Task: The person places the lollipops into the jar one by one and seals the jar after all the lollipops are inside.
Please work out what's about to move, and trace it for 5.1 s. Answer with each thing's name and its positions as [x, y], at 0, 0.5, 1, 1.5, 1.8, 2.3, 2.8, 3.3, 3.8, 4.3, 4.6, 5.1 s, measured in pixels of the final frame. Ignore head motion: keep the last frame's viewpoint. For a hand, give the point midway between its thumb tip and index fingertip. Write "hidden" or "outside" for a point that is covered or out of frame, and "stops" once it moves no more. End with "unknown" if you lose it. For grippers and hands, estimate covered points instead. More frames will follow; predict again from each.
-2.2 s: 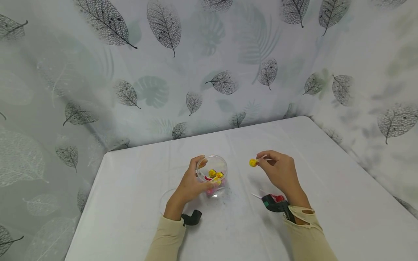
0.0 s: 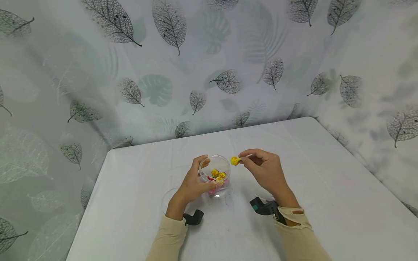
yellow lollipop: [236, 160] [227, 166] [224, 172] stops
red lollipop: [285, 200] [285, 200] [285, 200] [285, 200] [285, 200] [285, 200] [285, 200] [280, 193] [275, 187] [271, 182] [267, 176] [263, 172]
right hand: [243, 157] [234, 163] [230, 167] [229, 169] [228, 169] [228, 168] [255, 166] [271, 189] [273, 188] [273, 176] [272, 169] [269, 166]

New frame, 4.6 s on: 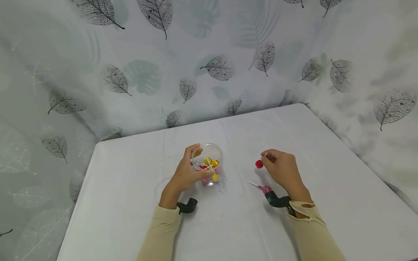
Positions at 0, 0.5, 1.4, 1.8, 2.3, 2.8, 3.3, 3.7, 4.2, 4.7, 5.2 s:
red lollipop: [259, 164] [256, 160] [249, 156] [246, 154] [242, 151] [238, 147] [234, 147] [231, 147] [226, 148] [222, 151] [218, 154]
right hand: [265, 157] [262, 154] [256, 149] [253, 147] [250, 145] [247, 145] [245, 144] [242, 144] [238, 145] [232, 148] [228, 152]

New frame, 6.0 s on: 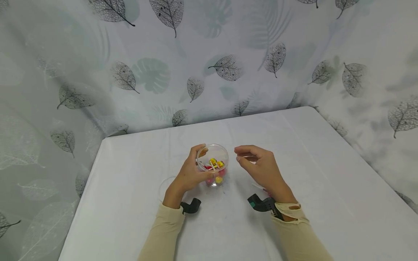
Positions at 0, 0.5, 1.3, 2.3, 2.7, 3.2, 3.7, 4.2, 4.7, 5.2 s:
pink lollipop: [272, 193] [272, 193] hidden [254, 173] [253, 167] [251, 162] [249, 158] [244, 155] [241, 153] [236, 152]
right hand: [239, 154] [260, 179] [266, 183] [260, 167] [260, 162] [259, 157] [258, 153] [254, 150] [250, 149] [245, 147]

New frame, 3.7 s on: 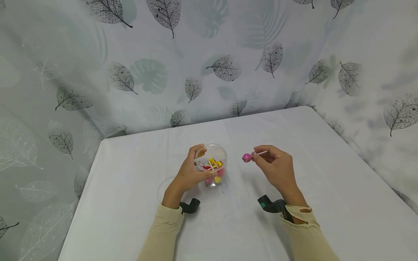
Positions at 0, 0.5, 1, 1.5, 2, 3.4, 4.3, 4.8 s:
pink lollipop: [247, 157] [243, 154] [239, 152] [234, 151] [227, 151] [217, 165] hidden hidden
left hand: [212, 159] [212, 159] [212, 159] [212, 159] [212, 158] [209, 155] [182, 185] [175, 180]
right hand: [256, 152] [252, 149] [248, 148] [243, 147] [236, 148] [223, 154] [217, 157] [216, 157]

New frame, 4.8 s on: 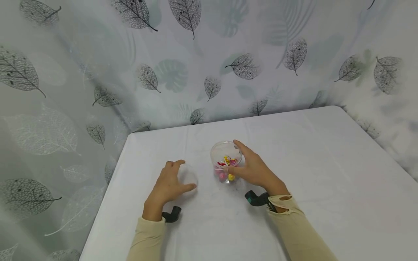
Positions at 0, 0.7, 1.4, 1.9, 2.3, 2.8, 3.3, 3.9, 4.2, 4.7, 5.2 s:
clear round jar lid: [185, 179] [179, 184] [185, 172] [191, 166] [201, 160] [214, 156] [224, 153] [228, 150] [228, 151] [228, 152] [225, 157]
left hand: [191, 174] [183, 177] [185, 177] [192, 170] [203, 164] [214, 161] [223, 159] [227, 158] [227, 157] [228, 155] [222, 157]

